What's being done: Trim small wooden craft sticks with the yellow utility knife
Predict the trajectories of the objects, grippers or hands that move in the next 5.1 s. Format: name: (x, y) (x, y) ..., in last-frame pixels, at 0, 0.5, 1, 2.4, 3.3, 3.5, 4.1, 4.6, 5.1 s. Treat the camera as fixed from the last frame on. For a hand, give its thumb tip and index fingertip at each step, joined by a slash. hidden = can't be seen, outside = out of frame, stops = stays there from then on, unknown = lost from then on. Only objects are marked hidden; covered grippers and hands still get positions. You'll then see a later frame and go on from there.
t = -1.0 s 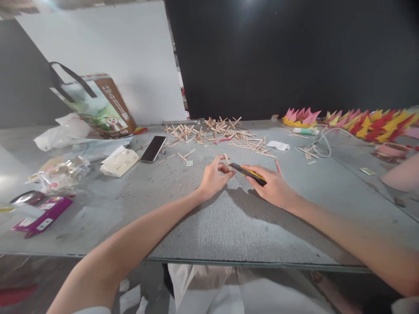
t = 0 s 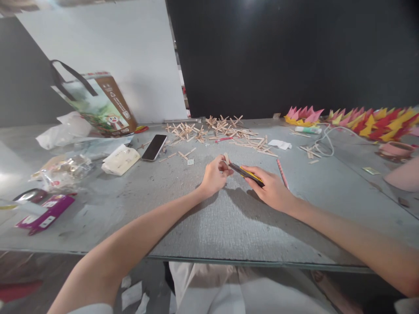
left hand: (230, 172)/(229, 165) (230, 174)/(230, 165) (233, 171)/(230, 167) (233, 160)/(233, 170) (233, 164)/(234, 173) (231, 165)/(234, 173) (232, 164)/(235, 173) (234, 165)/(234, 174) (231, 159)/(232, 174)
right hand: (248, 180)/(240, 169) (248, 180)/(240, 170) (248, 178)/(242, 168) (251, 174)/(246, 163) (250, 176)/(243, 166) stops

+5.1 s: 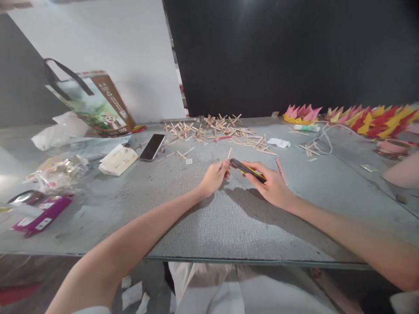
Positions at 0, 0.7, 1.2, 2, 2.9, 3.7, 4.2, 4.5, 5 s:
yellow and black utility knife: (248, 170) (247, 171) (246, 172) (248, 169) (253, 168) (253, 159) (251, 158) (249, 162) (243, 170)
small wooden craft stick: (229, 155) (227, 158) (226, 163) (224, 162) (228, 157) (224, 153) (217, 148) (218, 147) (221, 149)
left hand: (230, 158)/(231, 173) (229, 167)/(236, 155) (228, 170)/(235, 160) (233, 166)/(230, 151) (236, 163)/(229, 163) (233, 162)/(229, 161) (227, 155)/(227, 159) (227, 153)/(229, 160) (230, 159)/(228, 147)
right hand: (248, 174)/(242, 165) (247, 176)/(241, 166) (246, 177)/(239, 168) (248, 173)/(242, 164) (252, 171)/(244, 166) (252, 170)/(249, 150) (254, 170)/(248, 152) (253, 175)/(246, 155) (250, 181)/(239, 161)

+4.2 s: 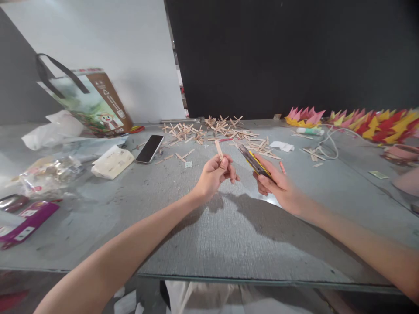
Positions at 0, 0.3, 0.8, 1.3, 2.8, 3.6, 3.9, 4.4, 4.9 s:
yellow and black utility knife: (256, 163) (254, 167) (248, 176) (247, 176) (247, 179) (249, 180) (250, 180) (249, 178) (252, 173)
small wooden craft stick: (219, 151) (221, 150) (223, 153) (223, 154) (226, 158) (228, 158) (231, 158) (233, 159) (237, 170)
left hand: (231, 159)/(230, 163) (230, 157)/(232, 165) (234, 164)/(231, 150) (233, 163)/(231, 151) (232, 170)/(233, 158) (235, 174)/(236, 161) (236, 177)/(237, 162) (224, 183)/(234, 161) unknown
right hand: (260, 176)/(252, 156) (258, 181)/(250, 159) (255, 188)/(243, 166) (254, 188)/(242, 167) (252, 189)/(242, 170) (253, 189)/(242, 170) (254, 189)/(243, 170) (253, 185)/(242, 169) (259, 179)/(247, 164)

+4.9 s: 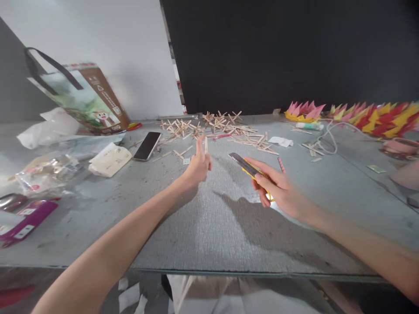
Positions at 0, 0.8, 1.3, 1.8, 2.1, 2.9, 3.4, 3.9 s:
yellow and black utility knife: (249, 169) (259, 159) (274, 154) (262, 179) (262, 180) (250, 179) (242, 180) (243, 179)
small wooden craft stick: (235, 166) (243, 185) (238, 189) stops
right hand: (256, 175)/(245, 160) (263, 165)/(255, 154) (272, 164)/(264, 143) (266, 181)/(254, 178) (265, 183)/(253, 181) (257, 180)/(250, 188) (256, 177)/(255, 185) (256, 181)/(257, 186)

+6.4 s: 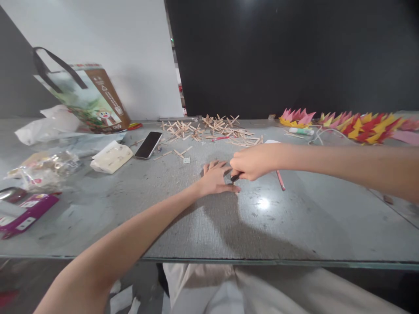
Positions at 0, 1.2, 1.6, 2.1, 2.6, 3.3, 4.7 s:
yellow and black utility knife: (236, 177) (240, 183) (240, 183) (240, 184) (239, 184) (239, 184) (232, 186)
left hand: (242, 193)/(237, 173) (231, 183)/(232, 177) (234, 186)/(231, 173) (235, 186)/(231, 173) (235, 186)/(231, 173) (235, 186)/(231, 174) (225, 190)/(222, 188)
right hand: (245, 176)/(243, 181) (248, 181)/(236, 185) (248, 180)/(236, 186) (248, 181)/(237, 186) (248, 181)/(237, 187) (248, 181)/(237, 186) (241, 182)/(242, 188)

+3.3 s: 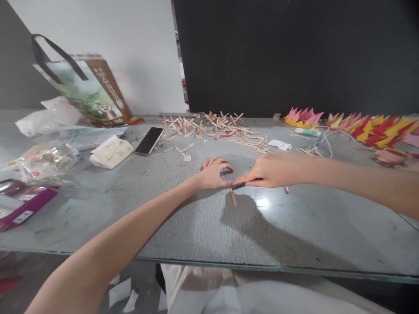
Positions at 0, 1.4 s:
left hand: (237, 186)/(233, 173) (227, 191)/(223, 188)

